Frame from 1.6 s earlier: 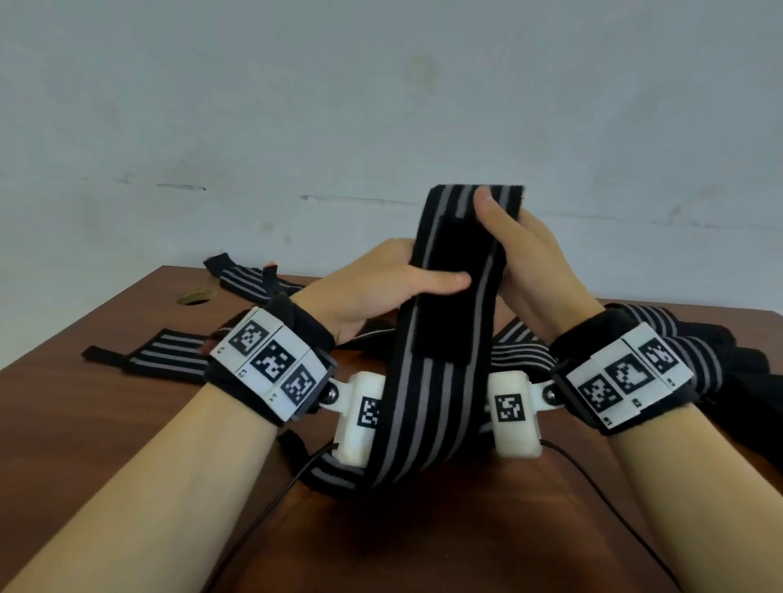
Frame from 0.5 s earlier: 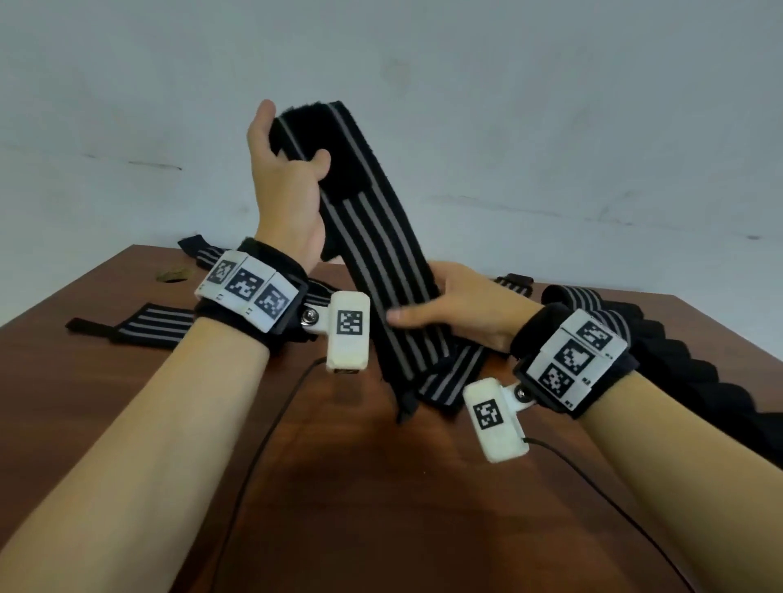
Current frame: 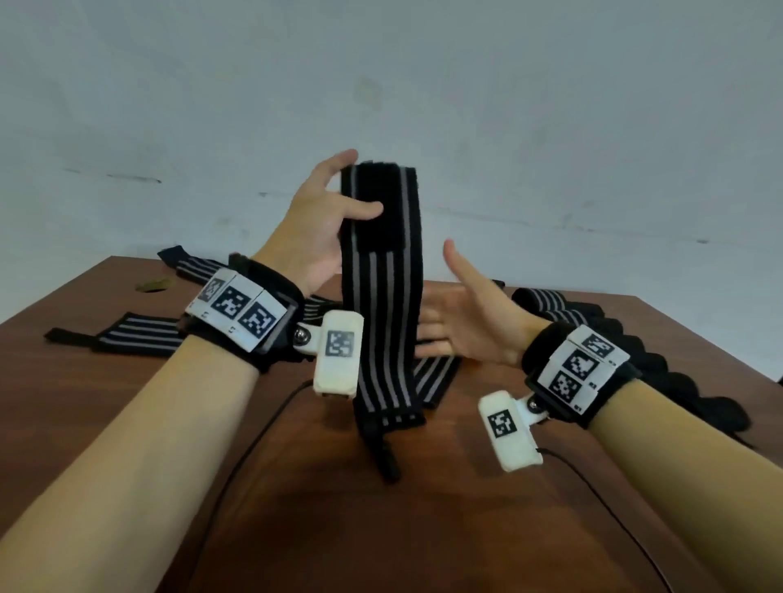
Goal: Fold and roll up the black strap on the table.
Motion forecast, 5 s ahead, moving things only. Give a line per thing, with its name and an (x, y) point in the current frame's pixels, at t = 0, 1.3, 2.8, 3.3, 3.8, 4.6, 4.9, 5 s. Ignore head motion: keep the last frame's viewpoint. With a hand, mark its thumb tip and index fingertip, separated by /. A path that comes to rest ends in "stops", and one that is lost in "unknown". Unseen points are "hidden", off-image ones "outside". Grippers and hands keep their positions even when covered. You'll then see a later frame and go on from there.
black strap with grey stripes: (383, 275) (383, 414) (378, 436) (384, 434) (379, 430) (386, 437) (386, 432) (387, 430)
left hand: (376, 214)/(363, 154) (371, 274)/(404, 317) (352, 303)/(365, 303) (377, 301)/(388, 301) (318, 291)/(316, 277) (363, 311)/(363, 288) (361, 305)/(369, 294) (356, 296)/(369, 299)
right hand: (442, 246)/(385, 309) (379, 318)/(369, 291) (390, 326)/(379, 310) (398, 310)/(393, 303) (373, 359)/(359, 336) (398, 315)/(402, 286) (396, 319)/(402, 289) (395, 319)/(400, 298)

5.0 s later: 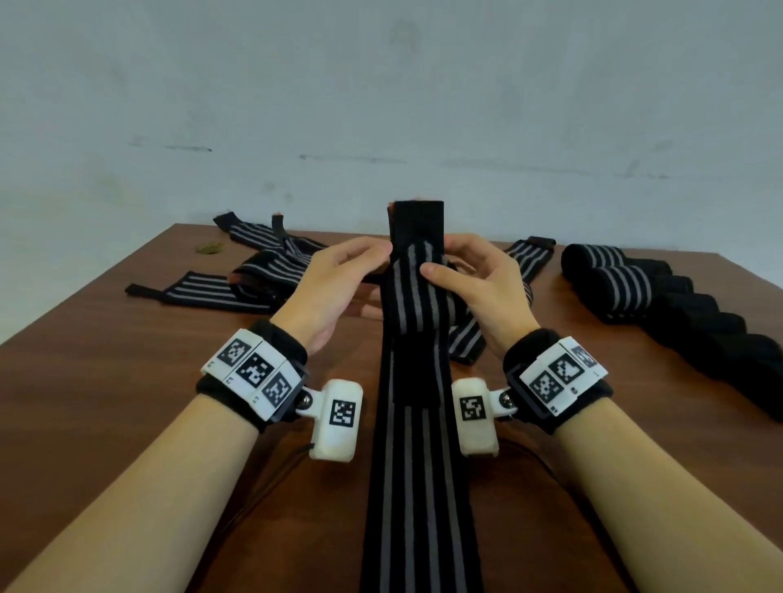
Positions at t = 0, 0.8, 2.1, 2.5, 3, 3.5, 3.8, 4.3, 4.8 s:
black strap with grey stripes: (418, 379) (419, 381) (415, 386) (418, 387) (413, 392) (410, 385) (411, 394) (414, 395) (399, 391)
left hand: (387, 248)/(401, 251) (419, 279)/(422, 253) (404, 261)/(415, 262) (397, 271)/(415, 275) (403, 275)/(400, 247) (394, 262)/(397, 234) (394, 265)/(397, 236) (410, 279)/(406, 255) (378, 264)/(363, 226)
right hand: (426, 271)/(433, 250) (440, 253)/(440, 256) (424, 277)/(415, 252) (428, 278)/(422, 250) (436, 272)/(422, 239) (434, 260)/(409, 260) (431, 259)/(411, 261) (430, 261)/(418, 282) (407, 287)/(396, 275)

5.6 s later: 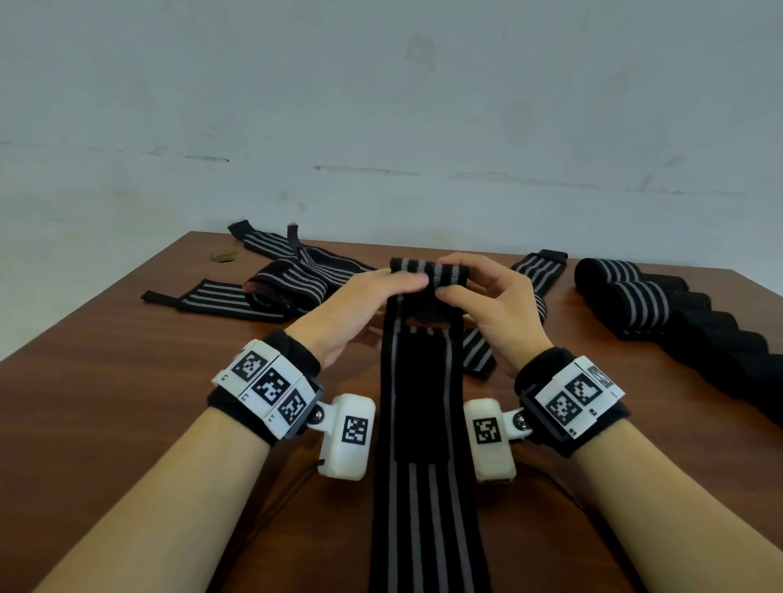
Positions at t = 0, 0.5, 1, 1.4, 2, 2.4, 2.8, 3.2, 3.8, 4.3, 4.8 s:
black strap with grey stripes: (423, 416) (418, 414) (420, 409) (416, 403) (411, 386) (411, 376) (408, 376) (404, 364) (412, 352) (415, 351) (424, 352)
left hand: (426, 272)/(438, 287) (414, 277)/(417, 282) (420, 282)/(432, 294) (408, 272)/(433, 293) (406, 291)/(406, 265) (415, 292)/(408, 270) (397, 249)/(432, 290) (405, 263)/(409, 266) (409, 265)/(414, 255) (419, 292)/(427, 289) (420, 273)/(443, 277)
right hand: (441, 293)/(440, 266) (430, 297)/(423, 272) (426, 308)/(432, 273) (425, 319)/(421, 273) (426, 319)/(419, 278) (438, 286)/(436, 264) (425, 322)/(426, 281) (421, 288)/(418, 278) (431, 284)/(420, 278) (430, 301)/(434, 269) (430, 336)/(433, 289)

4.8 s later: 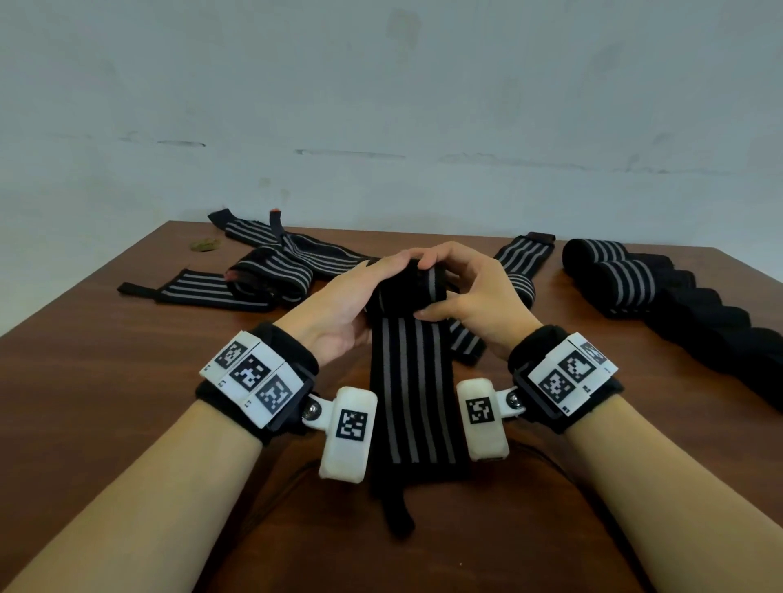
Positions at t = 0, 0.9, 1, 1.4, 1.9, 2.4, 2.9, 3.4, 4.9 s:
black strap with grey stripes: (412, 336) (404, 315) (405, 312) (407, 304) (408, 302) (402, 284) (410, 278) (409, 287) (639, 336)
left hand: (406, 255)/(430, 259) (395, 236)/(418, 267) (399, 244)/(405, 266) (399, 248)/(398, 252) (392, 234)/(415, 279) (403, 261)/(413, 262) (403, 258)/(408, 267) (402, 279)/(393, 269) (639, 299)/(610, 303)
right hand: (418, 320)/(420, 272) (414, 274)/(409, 266) (412, 278)/(412, 261) (420, 267)/(412, 259) (410, 312)/(414, 256) (414, 256)/(390, 273) (413, 285)/(418, 258) (410, 297)/(414, 268) (662, 305)/(661, 316)

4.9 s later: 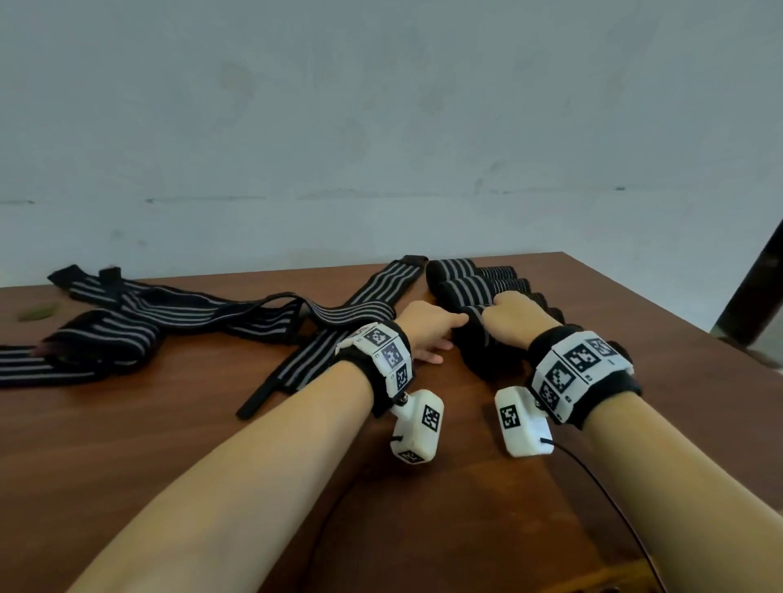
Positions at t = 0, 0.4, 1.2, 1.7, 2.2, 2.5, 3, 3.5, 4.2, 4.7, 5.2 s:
black strap with grey stripes: (487, 342) (509, 329) stops
black strap with grey stripes: (349, 324) (349, 324) (349, 324) (349, 324) (301, 320) (313, 346) (288, 322) (270, 354) (274, 326) (292, 333) (287, 339)
black strap with grey stripes: (263, 313) (333, 311) (269, 269) (269, 323) (256, 338) (269, 359) (246, 341) (251, 349) (247, 352) (254, 358) (258, 361)
left hand: (467, 313)/(453, 318) (333, 265)/(338, 281) (175, 209)/(211, 230) (249, 280)/(233, 298) (226, 301)/(208, 292) (256, 298)/(260, 310) (223, 311)/(250, 289) (265, 296)/(268, 276) (251, 279)/(273, 291) (237, 284)/(259, 292) (225, 278)/(249, 285)
right hand: (486, 315)/(489, 325) (356, 324)/(366, 290) (312, 296)/(310, 292) (336, 306)/(363, 302) (327, 312)/(344, 309) (301, 318)/(328, 340) (321, 253)/(304, 281) (297, 329)/(282, 304) (293, 286)/(307, 290) (328, 293)/(327, 277) (310, 304)/(307, 311)

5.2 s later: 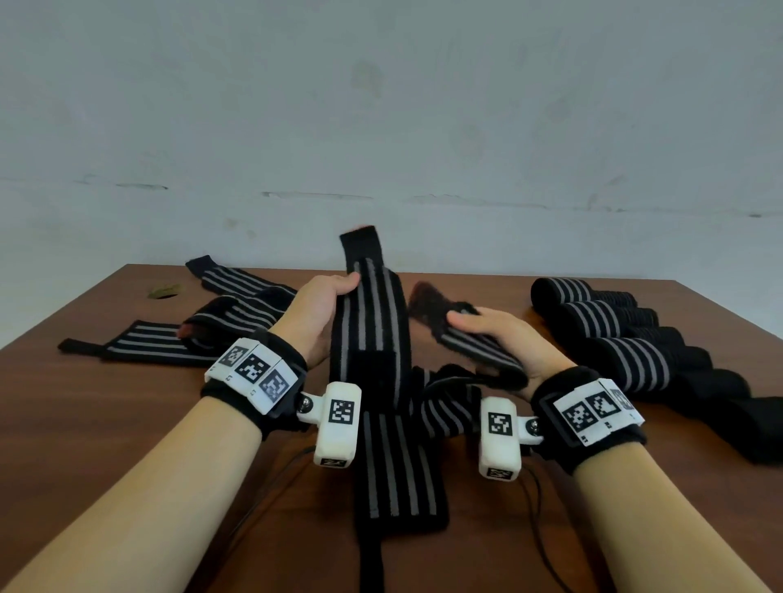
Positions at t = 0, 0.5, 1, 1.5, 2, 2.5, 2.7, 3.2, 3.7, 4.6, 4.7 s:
black strap with grey stripes: (471, 361) (458, 357) (450, 354) (430, 382) (404, 412) (428, 407) (426, 412) (413, 392) (404, 323) (362, 342) (354, 338)
black strap with grey stripes: (371, 367) (387, 362) (385, 359) (376, 362) (378, 311) (387, 307) (390, 316) (395, 322) (407, 293) (353, 306) (345, 301)
left hand: (354, 280)/(372, 288) (412, 288)/(422, 298) (403, 282)/(414, 298) (421, 259)/(420, 275) (358, 206)/(383, 220) (345, 201)/(364, 215) (366, 214)/(378, 231) (383, 250)/(389, 246) (346, 190)/(365, 199) (310, 245)/(267, 204) (301, 241)/(257, 200)
right hand: (450, 318)/(440, 323) (440, 296)/(443, 290) (428, 290)/(426, 289) (432, 299)/(399, 264) (400, 351)/(388, 321) (414, 332)/(398, 317) (414, 335)/(402, 324) (402, 311)/(420, 272) (413, 302)/(396, 278) (400, 324)/(354, 340) (398, 333)/(354, 352)

